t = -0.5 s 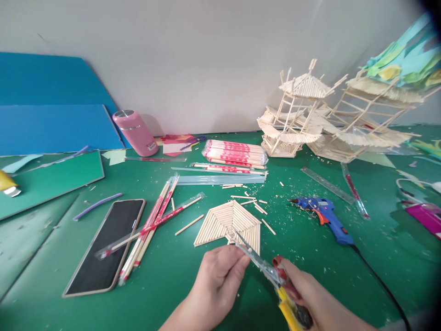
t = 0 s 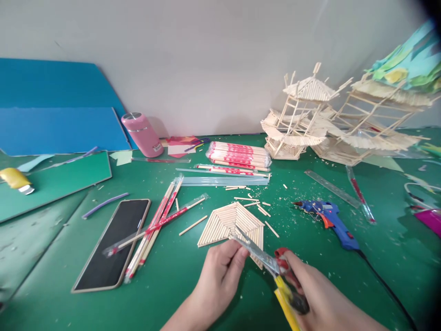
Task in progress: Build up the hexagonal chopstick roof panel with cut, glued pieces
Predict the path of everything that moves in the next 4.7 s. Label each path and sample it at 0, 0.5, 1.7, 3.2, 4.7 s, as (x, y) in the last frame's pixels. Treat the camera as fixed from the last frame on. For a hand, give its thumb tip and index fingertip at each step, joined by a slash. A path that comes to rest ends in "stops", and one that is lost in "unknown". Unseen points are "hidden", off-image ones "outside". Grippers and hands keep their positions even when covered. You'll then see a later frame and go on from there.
red and yellow handled scissors: (278, 272) (272, 259) (297, 231) stops
short cut chopstick piece: (233, 238) hidden (235, 235) (237, 246) (238, 243)
left hand: (247, 249)/(247, 268) (242, 246)/(249, 257) (239, 232)/(245, 244) (232, 250)/(232, 261) (232, 249)/(232, 261)
right hand: (286, 307)/(275, 276) (285, 284)/(282, 266) (305, 244)/(310, 229) (249, 249)/(246, 256) (248, 244)/(245, 248)

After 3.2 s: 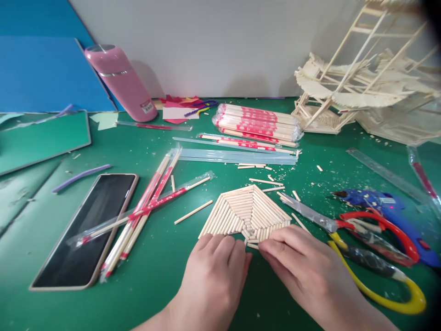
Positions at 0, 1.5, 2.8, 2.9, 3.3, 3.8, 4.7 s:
short cut chopstick piece: (253, 246) (254, 240) (253, 241) (253, 241) (253, 247) (252, 260) (250, 288)
left hand: (246, 252)/(244, 265) (246, 250)/(244, 265) (243, 249)/(245, 264) (244, 247)/(246, 263) (242, 251)/(242, 266) (251, 258)/(250, 269) (242, 290)/(245, 298)
right hand: (271, 252)/(266, 260) (269, 243)/(264, 248) (271, 245)/(263, 252) (270, 244)/(264, 249) (279, 253)/(281, 246) (318, 258)/(325, 266) (384, 225)/(385, 216)

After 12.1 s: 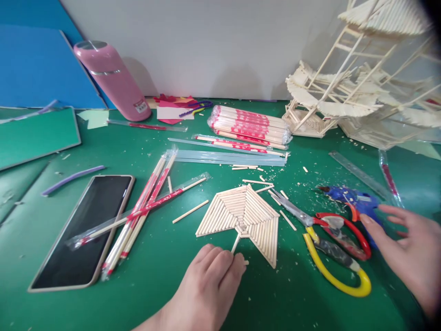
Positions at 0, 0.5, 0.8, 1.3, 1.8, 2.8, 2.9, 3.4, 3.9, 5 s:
short cut chopstick piece: (245, 263) (246, 265) (245, 261) (246, 243) (245, 240) stops
left hand: (238, 278)/(247, 262) (241, 284)/(250, 270) (237, 268)/(246, 265) (235, 254)/(240, 255) (236, 256)/(240, 258) (235, 253)/(240, 255) (234, 253)/(240, 255) (235, 252)/(240, 253) (235, 254)/(239, 254) (236, 252)/(238, 256)
right hand: (359, 222)/(375, 209) (257, 269)/(249, 268) (258, 263)/(251, 265) (261, 247)/(253, 246) (258, 243)/(251, 245) (257, 241)/(251, 241) (257, 241)/(251, 241) (256, 242)/(251, 244) (262, 244)/(257, 239) (261, 244)/(254, 244)

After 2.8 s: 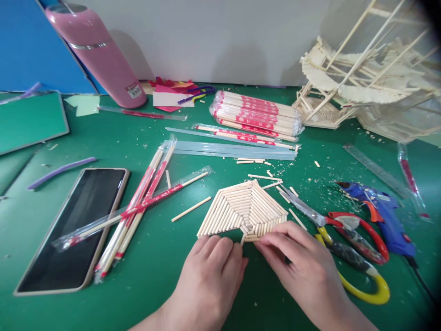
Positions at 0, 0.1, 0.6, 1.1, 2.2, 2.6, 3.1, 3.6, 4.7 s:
left hand: (241, 256)/(245, 257) (240, 257)/(246, 257) (240, 255)/(246, 255) (240, 256)/(244, 256) (242, 254)/(243, 258) (244, 246)/(241, 260) (243, 245)/(243, 257) (243, 243)/(243, 255) (247, 255)/(252, 237)

